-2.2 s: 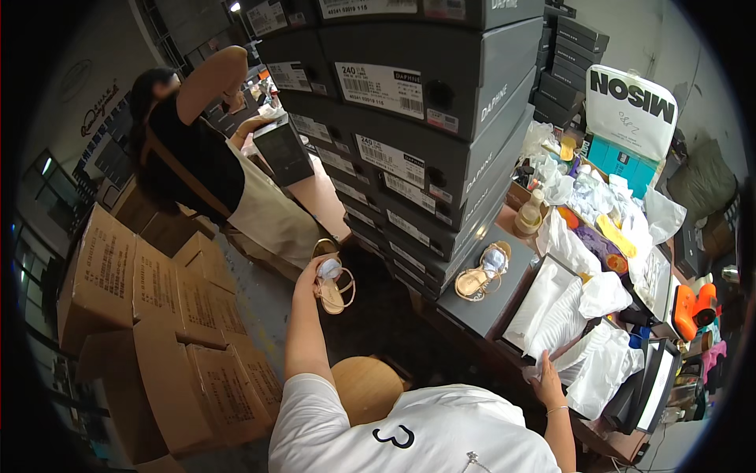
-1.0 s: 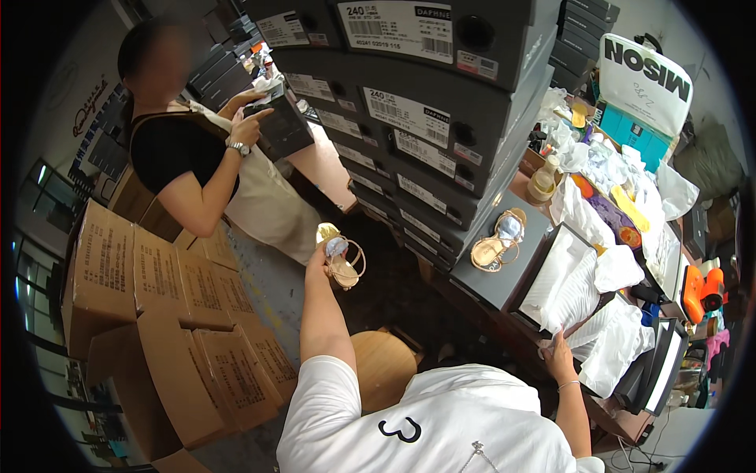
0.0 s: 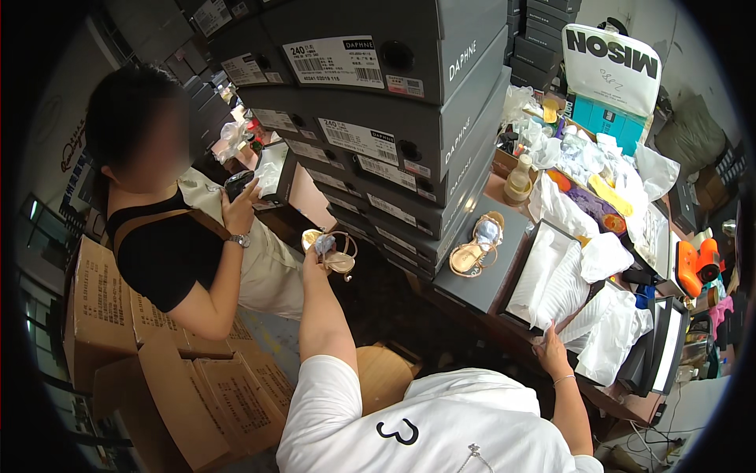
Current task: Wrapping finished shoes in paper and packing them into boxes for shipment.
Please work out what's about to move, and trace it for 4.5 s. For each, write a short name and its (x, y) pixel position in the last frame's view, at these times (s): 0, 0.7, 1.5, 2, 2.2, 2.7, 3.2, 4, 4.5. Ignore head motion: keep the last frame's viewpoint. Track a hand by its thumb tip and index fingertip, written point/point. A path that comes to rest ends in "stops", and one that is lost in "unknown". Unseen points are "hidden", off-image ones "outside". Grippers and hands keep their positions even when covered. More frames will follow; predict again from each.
gold strappy heeled sandal: (328, 251) (337, 281) (432, 361) (510, 366) (552, 368) (577, 363) (577, 356) (563, 338) (491, 330)
left hand: (315, 238)/(322, 237) (322, 260)/(335, 262) (428, 333)/(437, 332) (512, 356)/(507, 347) (556, 357)/(550, 350) (576, 349)/(572, 350) (575, 339)/(572, 342) (559, 331)/(558, 327) (495, 344)/(492, 328)
right hand: (536, 349)/(555, 319) (537, 348)/(554, 317) (509, 361)/(514, 333) (531, 365)/(535, 329) (570, 365)/(573, 333) (588, 364)/(597, 334) (582, 354)/(595, 323) (557, 326)/(575, 281) (516, 289)/(517, 256)

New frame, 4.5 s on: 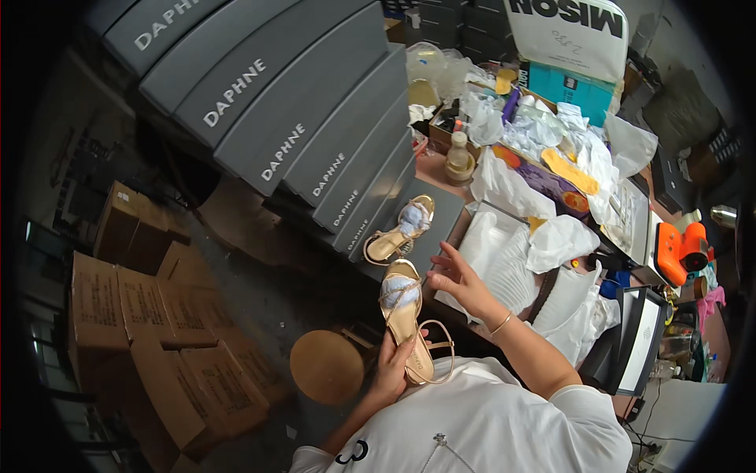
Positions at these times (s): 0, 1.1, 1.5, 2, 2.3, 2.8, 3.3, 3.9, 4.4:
gold strappy heeled sandal: (408, 322) (364, 321) (448, 337) (489, 364) (475, 363) (467, 369) (465, 368) (477, 360) (524, 364)
gold strappy heeled sandal: (399, 229) (440, 281) (530, 305) (532, 280) stops
left hand: (409, 336)/(410, 319) (346, 329)/(368, 322) (435, 341)/(449, 335) (477, 362)/(486, 356) (461, 331)/(479, 332) (475, 339)/(479, 336) (481, 336)/(488, 345) (473, 358)/(489, 326) (526, 351)/(527, 321)
right hand: (434, 280)/(443, 243) (442, 304)/(437, 289) (525, 324)/(521, 312) (491, 353)/(507, 319) (476, 366)/(486, 338) (502, 344)/(504, 328) (501, 343)/(498, 332) (509, 349)/(515, 326) (533, 353)/(546, 339)

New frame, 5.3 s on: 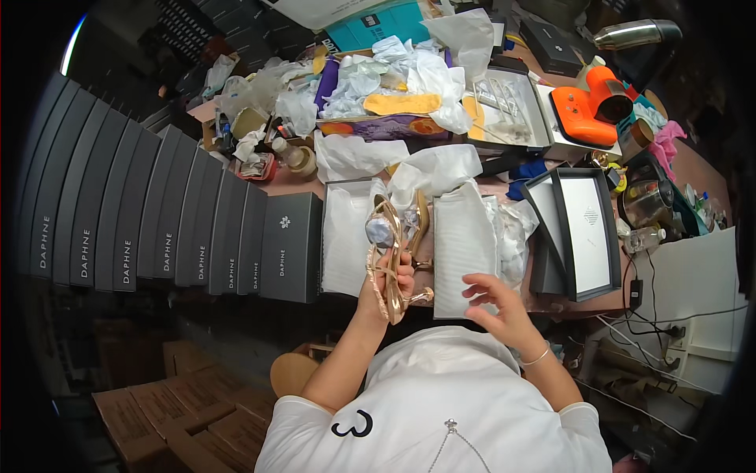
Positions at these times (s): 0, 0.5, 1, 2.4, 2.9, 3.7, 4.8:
gold strappy heeled sandal: (389, 258) (405, 260) (407, 260) (426, 258) (427, 266) (432, 270) (412, 275)
left hand: (386, 249)/(406, 244) (402, 254)/(430, 244) (410, 270)/(423, 265) (431, 284)/(399, 252) (433, 292)/(400, 266) (438, 297)/(403, 270) (421, 280)/(403, 263)
right hand: (468, 310)/(469, 279) (420, 318)/(416, 297) (494, 260)/(499, 240) (496, 185)/(494, 179) (490, 180)/(489, 175) (484, 194)/(481, 172) (437, 153)/(422, 140)

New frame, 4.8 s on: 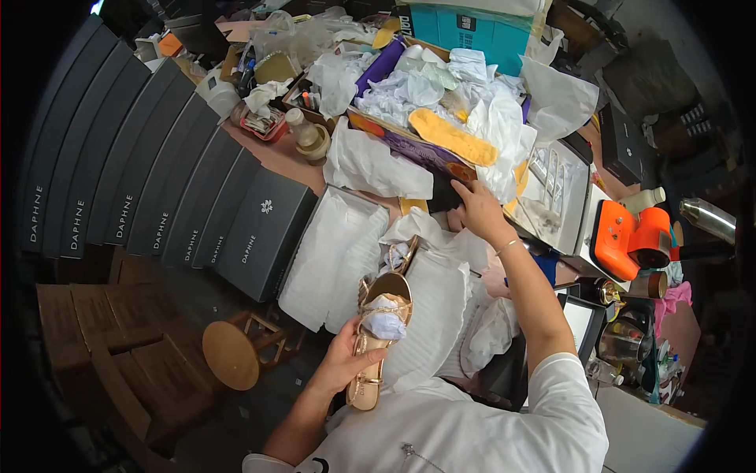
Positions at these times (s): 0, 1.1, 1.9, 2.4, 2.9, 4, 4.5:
gold strappy heeled sandal: (378, 337) (373, 418) (382, 418) (374, 410) (371, 403) (382, 371) (315, 325)
round black sponge pad: (443, 195) (415, 372) (436, 401) (468, 384) (464, 343) (501, 245) (501, 245)
left hand: (384, 351)/(374, 315) (375, 428)/(397, 402) (375, 431)/(398, 406) (376, 424)/(395, 395) (375, 411)/(395, 380) (354, 355)/(395, 347) (294, 297)/(324, 293)
right hand: (464, 207)/(456, 184) (427, 411)/(418, 393) (449, 431)/(441, 416) (471, 413)/(472, 396) (466, 385)/(469, 368) (401, 347)/(406, 330) (331, 379)/(334, 335)

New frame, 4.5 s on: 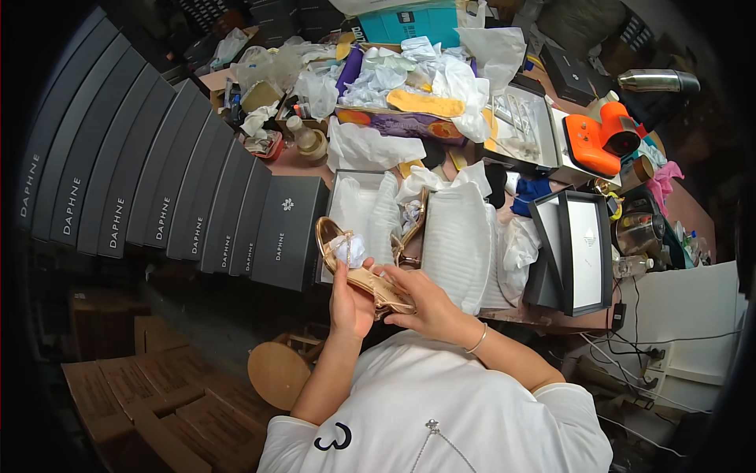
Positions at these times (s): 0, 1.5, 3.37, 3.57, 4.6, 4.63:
gold strappy heeled sandal: (364, 274) (470, 268) (413, 336) (388, 321) (402, 253) (399, 249)
white tissue shoe bag: (372, 148) (374, 142) (395, 277) (380, 260) (398, 239) (394, 239)
left hand: (337, 259)/(362, 251) (374, 136)/(374, 132) (365, 286)/(368, 276) (350, 273)/(350, 266) (412, 339)/(426, 328) (410, 335)/(424, 321)
right hand: (393, 321)/(385, 268) (473, 309)/(481, 259) (424, 352)/(407, 301) (400, 345)/(389, 288) (392, 236)/(378, 222) (386, 236)/(373, 222)

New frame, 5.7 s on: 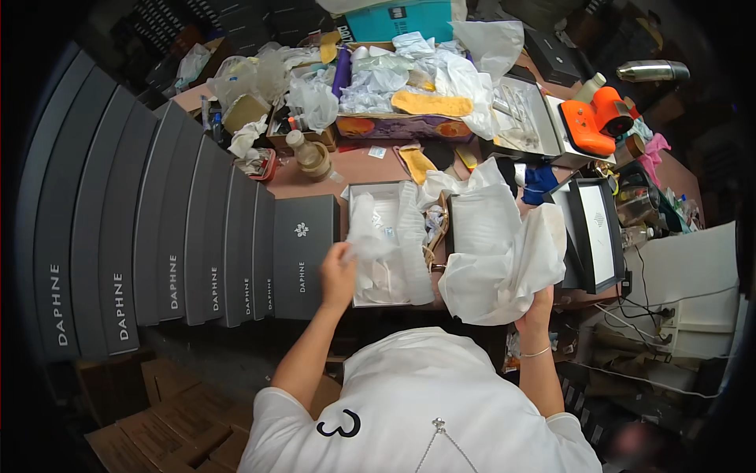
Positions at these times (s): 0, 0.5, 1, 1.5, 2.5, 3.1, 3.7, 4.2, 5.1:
gold strappy heeled sandal: (540, 254) (595, 291) (592, 278) (590, 247) hidden hidden hidden hidden hidden
gold strappy heeled sandal: (435, 232) (435, 232) (435, 232) (435, 232) (435, 232) (475, 236) (494, 245) (548, 245) (552, 260)
white tissue shoe bag: (510, 272) (583, 300) (579, 290) (570, 259) hidden hidden hidden hidden hidden
white tissue shoe bag: hidden hidden (477, 258) (472, 190) (402, 165) (402, 165) (402, 165) (400, 156) (453, 198)
white ribbed foam wrapping sheet: (483, 220) (483, 220) (455, 248) (557, 239) stops
white ribbed foam wrapping sheet: (384, 246) (414, 247) stops
left hand: (360, 261)/(359, 252) (510, 293)/(517, 255) (397, 259)/(385, 244) (439, 184)/(437, 172) (483, 322)/(482, 315) (449, 240)/(428, 213) (485, 250)/(479, 236) (368, 152)/(376, 145) (445, 248)/(438, 217)
right hand: (534, 272)/(529, 251) (588, 305)/(591, 291) (589, 300)/(584, 283) (572, 274)/(567, 253) (446, 259)/(438, 241) (487, 263)/(472, 260) (484, 303)/(514, 241) (562, 273)/(527, 253) (565, 278)/(540, 269)

